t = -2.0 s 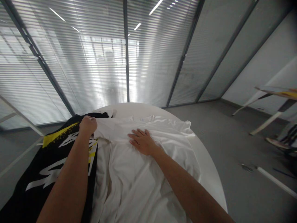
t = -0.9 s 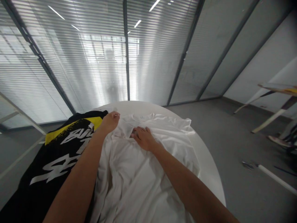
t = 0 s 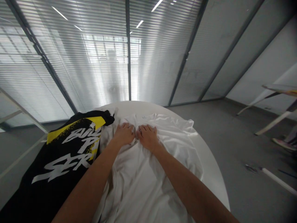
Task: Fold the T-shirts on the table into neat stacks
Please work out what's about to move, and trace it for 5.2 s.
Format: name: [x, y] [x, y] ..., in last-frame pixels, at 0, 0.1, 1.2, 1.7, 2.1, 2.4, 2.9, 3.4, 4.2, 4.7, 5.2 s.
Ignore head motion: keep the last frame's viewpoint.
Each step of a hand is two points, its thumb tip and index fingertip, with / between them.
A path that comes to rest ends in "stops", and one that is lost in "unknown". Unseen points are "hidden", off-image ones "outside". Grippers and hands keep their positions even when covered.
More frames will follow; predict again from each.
white T-shirt: [146, 164] [146, 164] [145, 158] [145, 159] [145, 159] [145, 159] [144, 160] [144, 159] [145, 158] stops
left hand: [133, 133]/[133, 125] [133, 132]/[132, 125] [124, 118]/[126, 115] [125, 115]/[126, 113] [125, 116]/[127, 114] stops
right hand: [138, 132]/[139, 127] [138, 132]/[138, 124] [131, 142]/[126, 136] [128, 142]/[124, 136] [127, 143]/[125, 134] [131, 140]/[128, 140] [131, 139]/[128, 133] [137, 133]/[137, 125] [138, 126]/[136, 122] [139, 126]/[138, 120] [132, 130]/[131, 129]

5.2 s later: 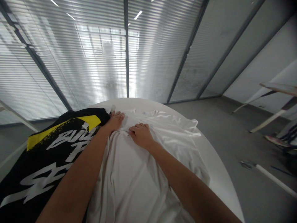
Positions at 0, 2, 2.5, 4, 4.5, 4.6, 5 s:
right hand: [131, 131]/[129, 130] [181, 122]/[179, 117] [187, 122]/[186, 117] [184, 119]/[183, 116] [182, 112]/[180, 105] [175, 113]/[170, 106] [170, 123]/[170, 119]

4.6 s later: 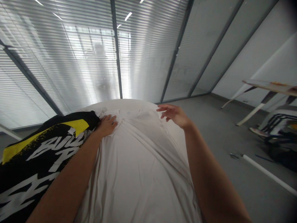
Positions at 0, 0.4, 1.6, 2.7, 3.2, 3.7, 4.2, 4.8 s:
white T-shirt: [139, 160] [138, 160] [137, 160] [138, 160] [140, 161] [139, 161] [136, 164] [135, 165]
left hand: [116, 122]/[115, 117] [116, 123]/[116, 117] [116, 122]/[115, 117] [120, 123]/[121, 118] [121, 124]/[121, 118] [121, 124]/[124, 119] [128, 115]/[132, 110] [126, 118]/[129, 115]
right hand: [163, 113]/[159, 106] [160, 122]/[161, 119] [151, 123]/[151, 117] unknown

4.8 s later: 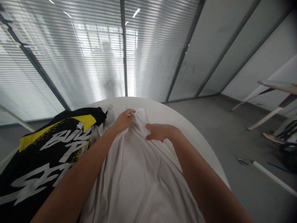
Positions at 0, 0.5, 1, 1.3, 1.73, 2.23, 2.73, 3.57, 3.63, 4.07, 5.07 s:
white T-shirt: [140, 162] [140, 163] [131, 166] [127, 167] [131, 168] [130, 167] [139, 159] [137, 156] [137, 156] [134, 155] [139, 144]
left hand: [133, 115]/[136, 113] [130, 112]/[134, 112] [112, 109]/[116, 107] [108, 111]/[112, 107] [110, 115]/[110, 113] [115, 117]/[113, 116] [130, 118]/[129, 115] [124, 120]/[124, 116] [123, 120]/[123, 117] unknown
right hand: [146, 138]/[146, 131] [149, 138]/[145, 134] [130, 143]/[123, 136] [114, 160]/[105, 153] [136, 135]/[132, 134] [136, 138]/[133, 130] [152, 125]/[152, 117] unknown

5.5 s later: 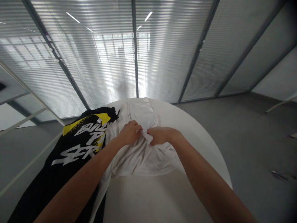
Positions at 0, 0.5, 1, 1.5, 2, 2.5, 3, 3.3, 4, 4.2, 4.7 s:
white T-shirt: [142, 139] [141, 139] [143, 145] [142, 147] [142, 147] [134, 147] [134, 150] [135, 150] [138, 147] stops
left hand: [138, 132]/[142, 130] [130, 156]/[134, 146] [122, 160]/[130, 156] [127, 151]/[133, 146] [130, 152]/[133, 145] [129, 148]/[136, 139] [131, 145]/[134, 143] [134, 148]/[135, 143] unknown
right hand: [151, 145]/[148, 138] [154, 155]/[152, 133] [166, 158]/[168, 133] [159, 159]/[159, 136] [162, 143]/[163, 141] [130, 167]/[126, 160] [136, 173]/[128, 160] [135, 184]/[133, 183] [151, 152]/[152, 152] [154, 155]/[152, 155] [162, 155]/[155, 156]

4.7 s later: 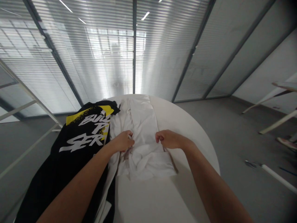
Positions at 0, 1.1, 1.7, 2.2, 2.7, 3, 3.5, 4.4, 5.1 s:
left hand: [134, 142]/[134, 137] [126, 138]/[132, 128] [132, 132]/[136, 125] [132, 130]/[132, 126] [135, 137]/[136, 129] [136, 138]/[136, 128] [131, 159]/[144, 151] [122, 157]/[132, 163] [134, 142]/[132, 134]
right hand: [164, 142]/[158, 143] [164, 150]/[161, 149] [159, 140]/[157, 140] [155, 136]/[153, 134] [148, 135]/[149, 128] [153, 130]/[153, 124] [162, 159]/[160, 153] [177, 155]/[173, 153] [160, 142]/[162, 142]

